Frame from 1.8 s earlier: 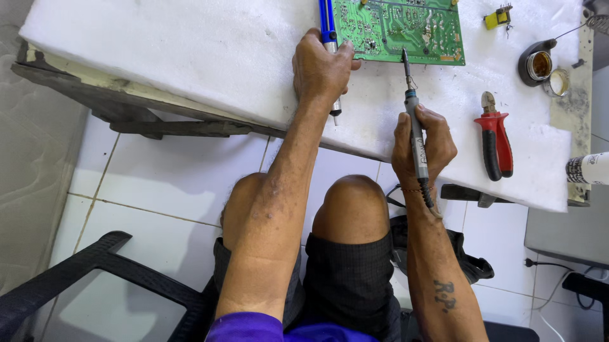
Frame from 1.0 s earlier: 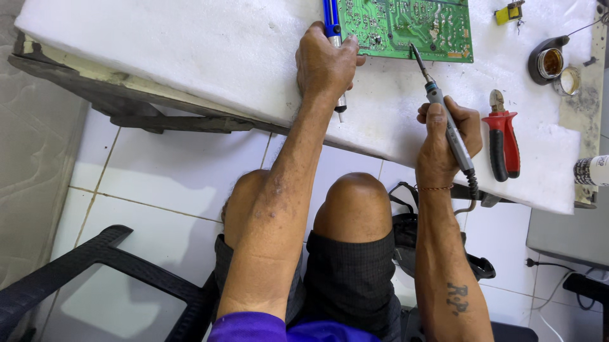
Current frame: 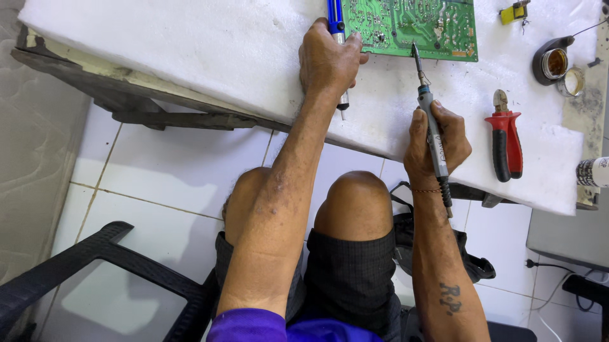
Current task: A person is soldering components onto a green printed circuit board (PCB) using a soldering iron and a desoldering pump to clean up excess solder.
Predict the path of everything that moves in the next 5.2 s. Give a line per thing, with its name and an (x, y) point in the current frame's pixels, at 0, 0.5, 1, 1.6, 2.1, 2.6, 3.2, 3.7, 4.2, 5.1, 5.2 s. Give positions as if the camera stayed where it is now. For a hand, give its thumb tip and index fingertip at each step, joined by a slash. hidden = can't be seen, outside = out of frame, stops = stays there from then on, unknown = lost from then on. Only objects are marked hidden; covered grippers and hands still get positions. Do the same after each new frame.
grey soldering iron: (432, 128) (456, 125) (472, 104) (480, 86) (482, 83) (477, 88) (476, 87) (472, 88) (469, 89) (464, 88) (463, 87)
right hand: (422, 112)/(434, 110) (447, 107)/(454, 104) (461, 82)/(463, 82) (471, 66)/(469, 70) (473, 64)/(469, 71) (469, 70)/(465, 73) (464, 70)/(463, 69) (461, 70)/(459, 71) (458, 70)/(459, 72) (456, 75)/(456, 75) (455, 74)/(456, 74)

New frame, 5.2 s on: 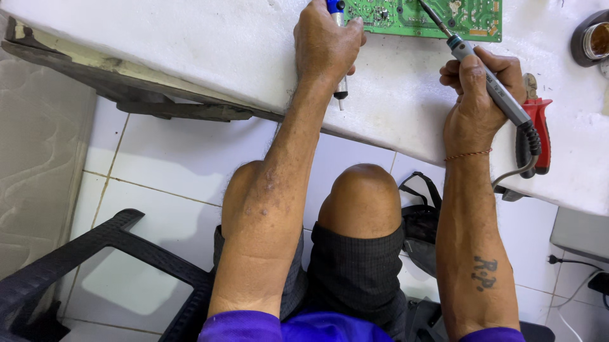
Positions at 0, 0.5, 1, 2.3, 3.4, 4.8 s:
grey soldering iron: (482, 72) (488, 73) (481, 74) (467, 85) (445, 93) (495, 75)
right hand: (473, 57)/(475, 57) (476, 52)/(475, 59) (470, 58)/(473, 63) (455, 64)/(460, 65) (428, 73)/(442, 70) (478, 53)/(478, 64)

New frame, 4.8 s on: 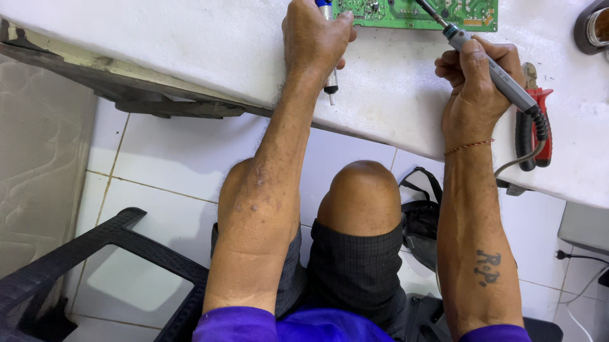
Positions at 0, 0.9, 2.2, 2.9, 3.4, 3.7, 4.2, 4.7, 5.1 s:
grey soldering iron: (488, 65) (486, 65) (438, 84) (424, 83) (429, 86) (435, 86) (436, 85) (428, 80) (445, 80)
right hand: (471, 42)/(471, 53) (467, 44)/(469, 51) (422, 64)/(436, 62) (409, 66)/(422, 61) (415, 67)/(428, 64) (419, 65)/(432, 63) (419, 68)/(432, 64) (411, 63)/(424, 60) (428, 60)/(440, 60)

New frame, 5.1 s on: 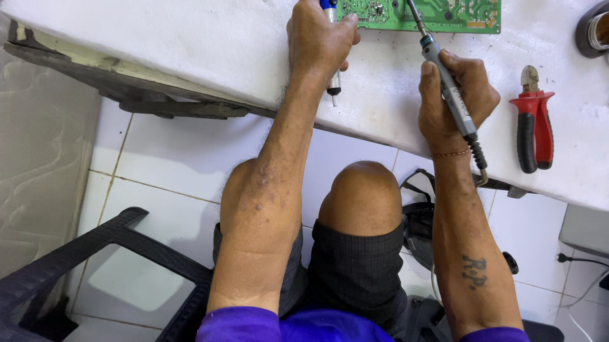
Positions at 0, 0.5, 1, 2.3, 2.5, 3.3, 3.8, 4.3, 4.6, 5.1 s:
grey soldering iron: (447, 83) (482, 70) (484, 70) (439, 84) (423, 88) (409, 91) (410, 90) (413, 91) stops
right hand: (430, 63)/(443, 63) (466, 48)/(467, 51) (472, 47)/(468, 56) (425, 63)/(435, 64) (410, 67)/(423, 65) (397, 71)/(409, 65) (399, 72)/(410, 66) (403, 72)/(414, 68) (402, 71)/(414, 67) (404, 70)/(417, 64)

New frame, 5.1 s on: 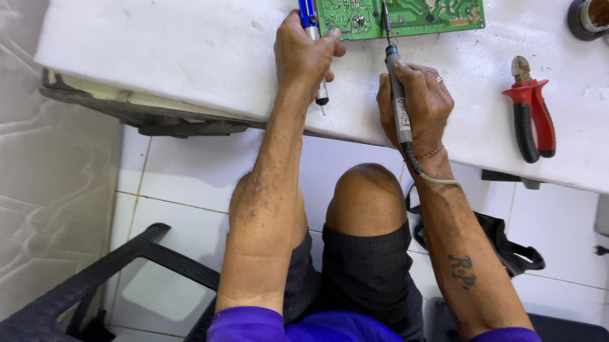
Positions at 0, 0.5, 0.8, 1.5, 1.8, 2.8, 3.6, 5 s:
grey soldering iron: (398, 92) (398, 93) (398, 93) (396, 91) (398, 92) (444, 77) (395, 89) (455, 74)
right hand: (385, 76)/(395, 68) (390, 72)/(396, 61) (389, 73)/(395, 63) (385, 75)/(394, 68) (386, 72)/(397, 67) (427, 49)/(428, 58) (386, 66)/(392, 59) (438, 52)/(441, 53)

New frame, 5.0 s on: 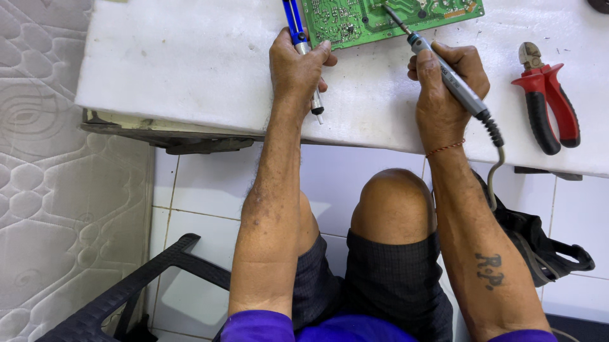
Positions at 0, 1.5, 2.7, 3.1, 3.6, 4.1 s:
grey soldering iron: (446, 73) (464, 67) (461, 69) (455, 72) (459, 70) (460, 70)
right hand: (425, 53)/(431, 53) (445, 44)/(446, 48) (438, 47)/(440, 53) (436, 51)/(438, 54) (440, 47)/(442, 53) (439, 47)/(439, 52)

